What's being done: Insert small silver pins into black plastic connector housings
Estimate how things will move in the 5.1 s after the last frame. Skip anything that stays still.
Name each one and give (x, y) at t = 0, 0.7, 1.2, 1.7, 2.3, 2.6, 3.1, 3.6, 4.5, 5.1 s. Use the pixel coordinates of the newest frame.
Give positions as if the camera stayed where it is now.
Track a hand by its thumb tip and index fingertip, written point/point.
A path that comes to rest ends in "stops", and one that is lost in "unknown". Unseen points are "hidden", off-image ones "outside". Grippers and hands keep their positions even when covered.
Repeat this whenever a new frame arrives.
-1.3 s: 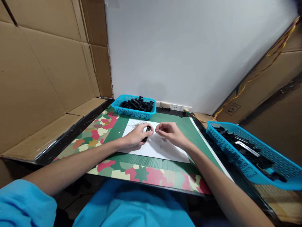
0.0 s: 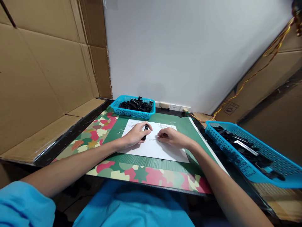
right hand: (159, 139)/(158, 139) (158, 137)/(157, 139) (157, 138)/(156, 138) (157, 128)/(157, 130) (154, 129)/(154, 132) (155, 129)/(154, 130) (156, 131)/(155, 132) (158, 129)/(157, 131) (158, 140)/(158, 141) (162, 139)/(162, 140)

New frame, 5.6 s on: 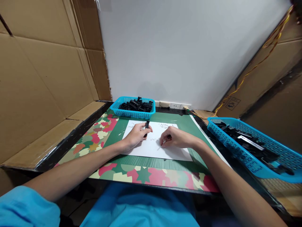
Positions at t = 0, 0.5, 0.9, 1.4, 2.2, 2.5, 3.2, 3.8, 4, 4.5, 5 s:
black plastic connector housing: (146, 128) (150, 130) (151, 131) (149, 130) (149, 129) (141, 124) (143, 125) (143, 125) (144, 126) (145, 127) (147, 129)
left hand: (154, 129)/(153, 131) (158, 133)/(157, 136) (158, 134)/(156, 136) (157, 131)/(155, 135) (157, 131)/(155, 133) (148, 125)/(148, 121) (150, 126)/(149, 122) (150, 126)/(150, 123) (151, 128)/(150, 124) (151, 129)/(151, 125) (154, 130)/(154, 129)
right hand: (163, 145)/(161, 146) (159, 134)/(161, 135) (157, 133)/(159, 136) (156, 132)/(157, 135) (157, 129)/(158, 131) (161, 140)/(160, 142) (159, 138)/(160, 138) (153, 133)/(152, 136) (162, 132)/(164, 134) (162, 136)/(162, 136) (161, 129)/(163, 131)

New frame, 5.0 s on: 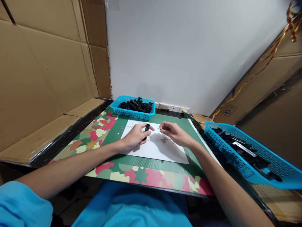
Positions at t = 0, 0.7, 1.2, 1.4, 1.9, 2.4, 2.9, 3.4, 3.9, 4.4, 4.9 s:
black plastic connector housing: (146, 130) (148, 130) (147, 129) (148, 130) (148, 129) (149, 131) (148, 128) (149, 130) (149, 130) (144, 125) (137, 119)
left hand: (154, 131)/(154, 130) (155, 132)/(152, 133) (155, 130)/(152, 133) (156, 131)/(153, 134) (156, 132)/(154, 133) (155, 135)/(154, 134) (158, 131)/(154, 132) (158, 133)/(154, 134) (157, 132)/(152, 135) (151, 125)/(151, 129) (142, 117)/(142, 121)
right hand: (161, 130)/(162, 133) (155, 129)/(157, 133) (155, 130)/(156, 133) (155, 131)/(155, 134) (156, 132)/(156, 135) (155, 133)/(156, 136) (157, 128)/(157, 131) (156, 133)/(157, 137) (156, 132)/(157, 135) (159, 138)/(160, 141) (162, 136)/(160, 137)

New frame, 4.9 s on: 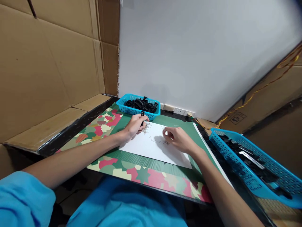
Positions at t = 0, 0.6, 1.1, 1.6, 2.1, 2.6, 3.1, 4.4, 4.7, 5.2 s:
black plastic connector housing: (143, 117) (143, 116) (142, 116) (142, 116) (147, 122) (147, 120) (149, 122) (153, 130) stops
left hand: (148, 116)/(147, 120) (149, 117)/(149, 120) (148, 117)/(147, 120) (148, 117)/(147, 120) (153, 121)/(151, 126) (154, 119)/(151, 123) (158, 123)/(154, 127) (157, 130)/(158, 132) stops
right hand: (166, 137)/(163, 138) (156, 137)/(152, 136) (153, 132)/(152, 133) (151, 133)/(153, 134) (153, 121)/(155, 124) (154, 122)/(155, 124) (157, 124)/(158, 127) (158, 127)/(159, 129) (156, 127)/(157, 129) (156, 125)/(157, 127)

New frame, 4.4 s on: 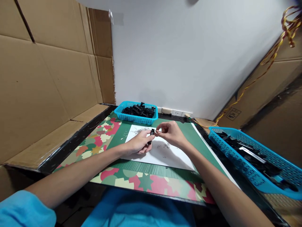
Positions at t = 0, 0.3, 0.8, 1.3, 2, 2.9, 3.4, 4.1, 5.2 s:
left hand: (156, 135)/(157, 137) (156, 136)/(157, 138) (156, 134)/(157, 137) (153, 132)/(153, 139) (152, 127)/(151, 140) (151, 128)/(150, 138) (151, 132)/(151, 138) (152, 135)/(150, 141) (151, 129)/(150, 136)
right hand: (156, 132)/(157, 134) (155, 132)/(156, 133) (154, 130)/(156, 132) (153, 134)/(154, 134) (151, 134)/(152, 133) (158, 122)/(155, 127) (155, 121)/(154, 128) (152, 125)/(154, 132) (160, 124)/(161, 132)

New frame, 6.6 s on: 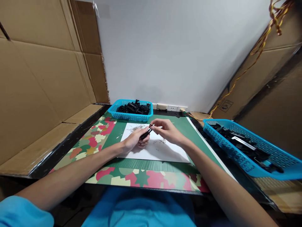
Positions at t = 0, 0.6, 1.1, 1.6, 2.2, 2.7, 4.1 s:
black plastic connector housing: hidden hidden (132, 96) (149, 130) (147, 137) (152, 134) (147, 129)
thin silver metal pin tool: (189, 128) (230, 111) (189, 109) (158, 143) hidden hidden hidden
left hand: (149, 125)/(145, 139) (134, 110)/(134, 108) (138, 100)/(135, 99) (151, 125)/(150, 127) (148, 125)/(148, 133) (153, 132)/(153, 132) (148, 127)/(147, 129)
right hand: (152, 126)/(151, 127) (225, 115)/(231, 112) (189, 118)/(183, 117) (160, 149)/(157, 147) (156, 134)/(157, 136) (155, 131)/(157, 132) (152, 132)/(151, 133)

